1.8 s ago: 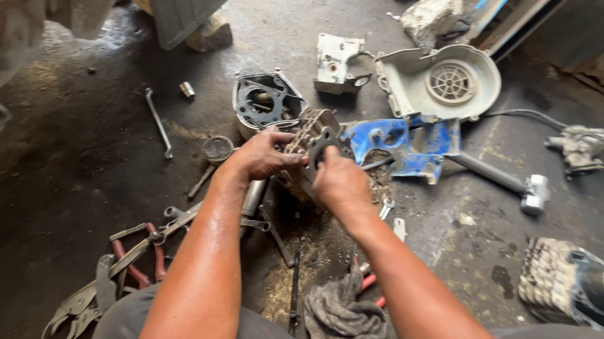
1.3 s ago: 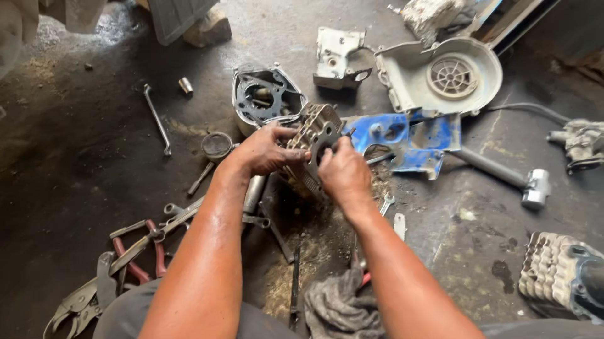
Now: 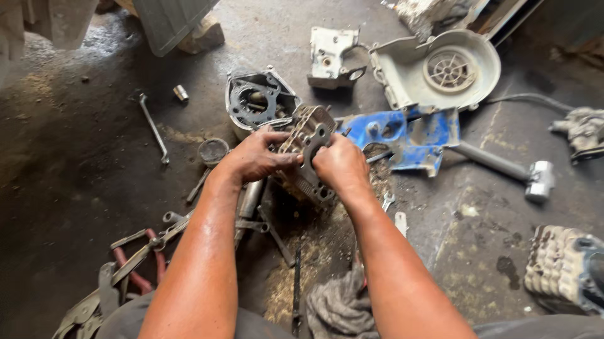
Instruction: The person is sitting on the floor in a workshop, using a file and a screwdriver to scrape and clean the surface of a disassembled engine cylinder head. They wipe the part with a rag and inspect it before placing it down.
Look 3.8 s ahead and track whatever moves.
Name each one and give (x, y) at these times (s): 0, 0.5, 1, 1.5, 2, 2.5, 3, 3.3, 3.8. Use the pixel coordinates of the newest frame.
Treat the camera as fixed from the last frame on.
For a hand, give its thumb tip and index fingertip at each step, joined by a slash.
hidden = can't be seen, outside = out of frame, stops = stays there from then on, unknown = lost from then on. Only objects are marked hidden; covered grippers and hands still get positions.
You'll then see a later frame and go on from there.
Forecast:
finned metal cylinder head: (311, 153) (311, 152) (313, 150) (313, 153) (314, 157) (315, 146) (302, 159) (302, 161) (295, 152)
small green-handled screwdriver: (340, 137) (332, 156) (327, 163) (344, 186) (389, 232) stops
dirty grey rag: (340, 307) (340, 307) (340, 307) (340, 307) (335, 309) (312, 142) (320, 141) (330, 173) (318, 145)
left hand: (302, 162)/(294, 142) (303, 161)/(298, 142) (304, 162)/(297, 137) (304, 160)/(301, 143) (304, 163)/(296, 137) (301, 157)/(292, 137) (298, 163)/(287, 139) (304, 166)/(292, 141) (296, 161)/(281, 139)
right hand: (324, 147)/(327, 140) (322, 150)/(324, 143) (322, 162)/(333, 151) (337, 181)/(333, 173) (368, 311)/(374, 298) (299, 156)/(312, 138) (337, 164)/(323, 143) (342, 181)/(334, 166) (319, 159)/(326, 130)

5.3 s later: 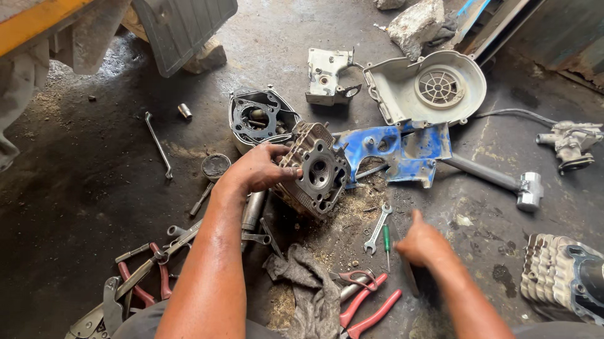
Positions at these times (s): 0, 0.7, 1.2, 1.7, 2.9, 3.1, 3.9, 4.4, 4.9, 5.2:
finned metal cylinder head: (312, 170) (326, 168) (326, 168) (326, 168) (315, 160) stops
dirty grey rag: (308, 290) (314, 290) (350, 246) (286, 212) (288, 129) (288, 129) (287, 127) (288, 131) (292, 127) (292, 127)
flat steel scraping blade: (410, 271) (345, 264) (392, 181) (380, 197) (339, 151) (339, 150) (339, 149) (359, 196) (393, 153) (384, 154)
left hand: (301, 176)/(292, 153) (332, 161)/(327, 149) (374, 201)/(367, 195) (310, 174)/(281, 175) (308, 154)/(283, 142) (311, 157)/(282, 141) (306, 157)/(284, 142) (310, 156)/(284, 144) stops
right hand: (395, 242)/(409, 207) (332, 250)/(329, 244) (401, 185)/(428, 154) (372, 198)/(368, 191) (334, 152)/(338, 153) (334, 152)/(338, 152) (330, 154)/(336, 151) (355, 175)/(359, 162) (372, 164)/(365, 160) (354, 151)/(351, 150)

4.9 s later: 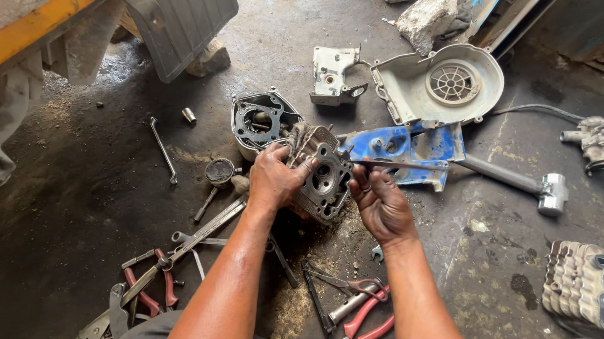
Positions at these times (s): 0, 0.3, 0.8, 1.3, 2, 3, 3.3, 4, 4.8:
flat steel scraping blade: (400, 164) (392, 164) (377, 161) (378, 165) (367, 156) (378, 163) (368, 162) (401, 166) (391, 182)
left hand: (316, 164)/(291, 153) (316, 162)/(290, 153) (314, 161)/(292, 152) (314, 161)/(288, 157) (314, 160)/(288, 151) (310, 154)/(288, 150) stops
right hand: (380, 172)/(372, 169) (361, 158)/(358, 157) (342, 147)/(341, 148) (343, 152)/(341, 149) (334, 154)/(333, 157) (339, 154)/(338, 159) (337, 157)/(336, 158) (362, 172)/(360, 171) (347, 189)/(348, 188)

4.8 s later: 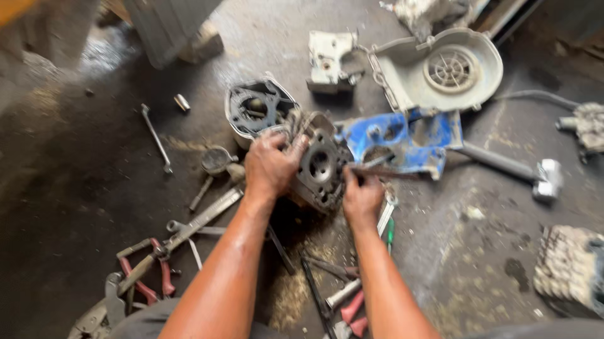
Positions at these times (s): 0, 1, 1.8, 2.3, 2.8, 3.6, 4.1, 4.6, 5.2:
flat steel scraping blade: (389, 171) (381, 177) (376, 172) (367, 181) (351, 182) (339, 194) (338, 186) (338, 183) (333, 189)
right hand: (345, 178)/(346, 177) (344, 178)/(344, 174) (338, 181)/(335, 179) (334, 186)/(333, 186) (346, 182)/(344, 171) (335, 196)/(342, 184) (332, 187)/(335, 182) stops

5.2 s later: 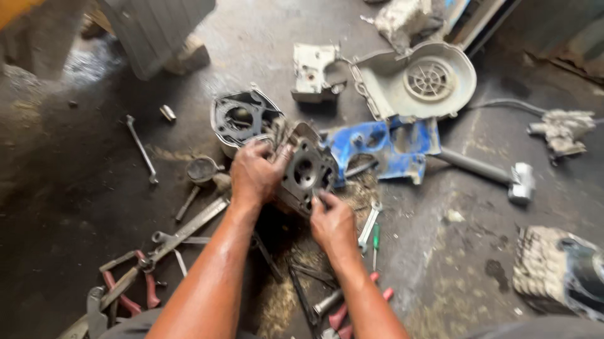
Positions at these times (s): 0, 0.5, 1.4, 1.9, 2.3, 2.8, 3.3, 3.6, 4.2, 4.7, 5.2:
finned metal cylinder head: (300, 169) (299, 172) (298, 171) (298, 171) (300, 171) (302, 169) (297, 170) (300, 168) (389, 205) stops
dirty grey rag: (277, 130) (276, 134) (272, 131) (272, 131) (274, 130) (280, 128) (277, 129) (275, 131) (585, 267) outside outside
flat steel scraping blade: (320, 196) (325, 186) (327, 176) (334, 180) (386, 171) (363, 159) (353, 157) (360, 182) (370, 227) stops
left hand: (292, 148)/(274, 149) (291, 151)/(275, 155) (289, 153)/(274, 152) (289, 152)/(274, 151) (291, 153)/(272, 154) (292, 149)/(272, 147) (290, 151)/(276, 151) (288, 145)/(271, 142) (360, 187)/(352, 152) (406, 190)/(394, 205) (434, 272)/(417, 234)
right hand: (318, 191)/(322, 186) (318, 192)/(323, 186) (324, 182)/(330, 173) (330, 170)/(335, 155) (363, 180)/(359, 164) (333, 160)/(335, 157) (315, 149)/(314, 149) (327, 194)/(327, 201) (489, 160)/(466, 132) (531, 173)/(526, 158) (393, 190)/(394, 178)

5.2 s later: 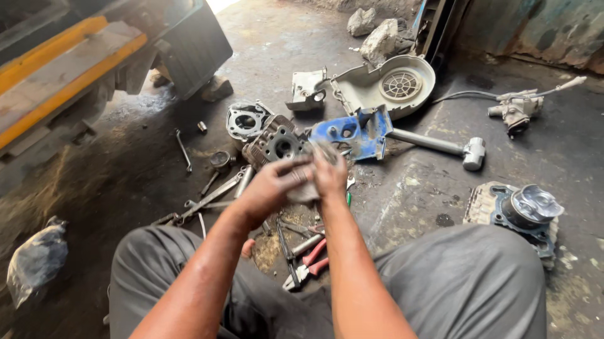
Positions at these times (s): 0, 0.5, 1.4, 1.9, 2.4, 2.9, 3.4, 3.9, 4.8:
finned metal cylinder head: (276, 144) (281, 167) (265, 153) (264, 154) (266, 151) (272, 151) (321, 177) (323, 186) (292, 157)
dirty grey rag: (312, 174) (303, 177) (242, 93) (255, 109) (245, 111) (261, 203) (296, 223) (296, 223) (310, 155)
left hand: (309, 170)/(314, 160) (265, 132)/(257, 132) (244, 127)/(249, 130) (247, 126)/(252, 131) (249, 128)/(252, 135) (267, 137)/(254, 143) (333, 220)/(346, 206) (325, 209)/(296, 165) (322, 198)/(301, 149)
right hand: (315, 145)/(326, 143) (326, 171)/(326, 165) (278, 147)/(268, 123) (271, 149)/(263, 122) (280, 150)/(273, 129) (301, 224)/(293, 213) (348, 157)/(368, 164) (359, 189)/(357, 179) (316, 178)/(312, 169)

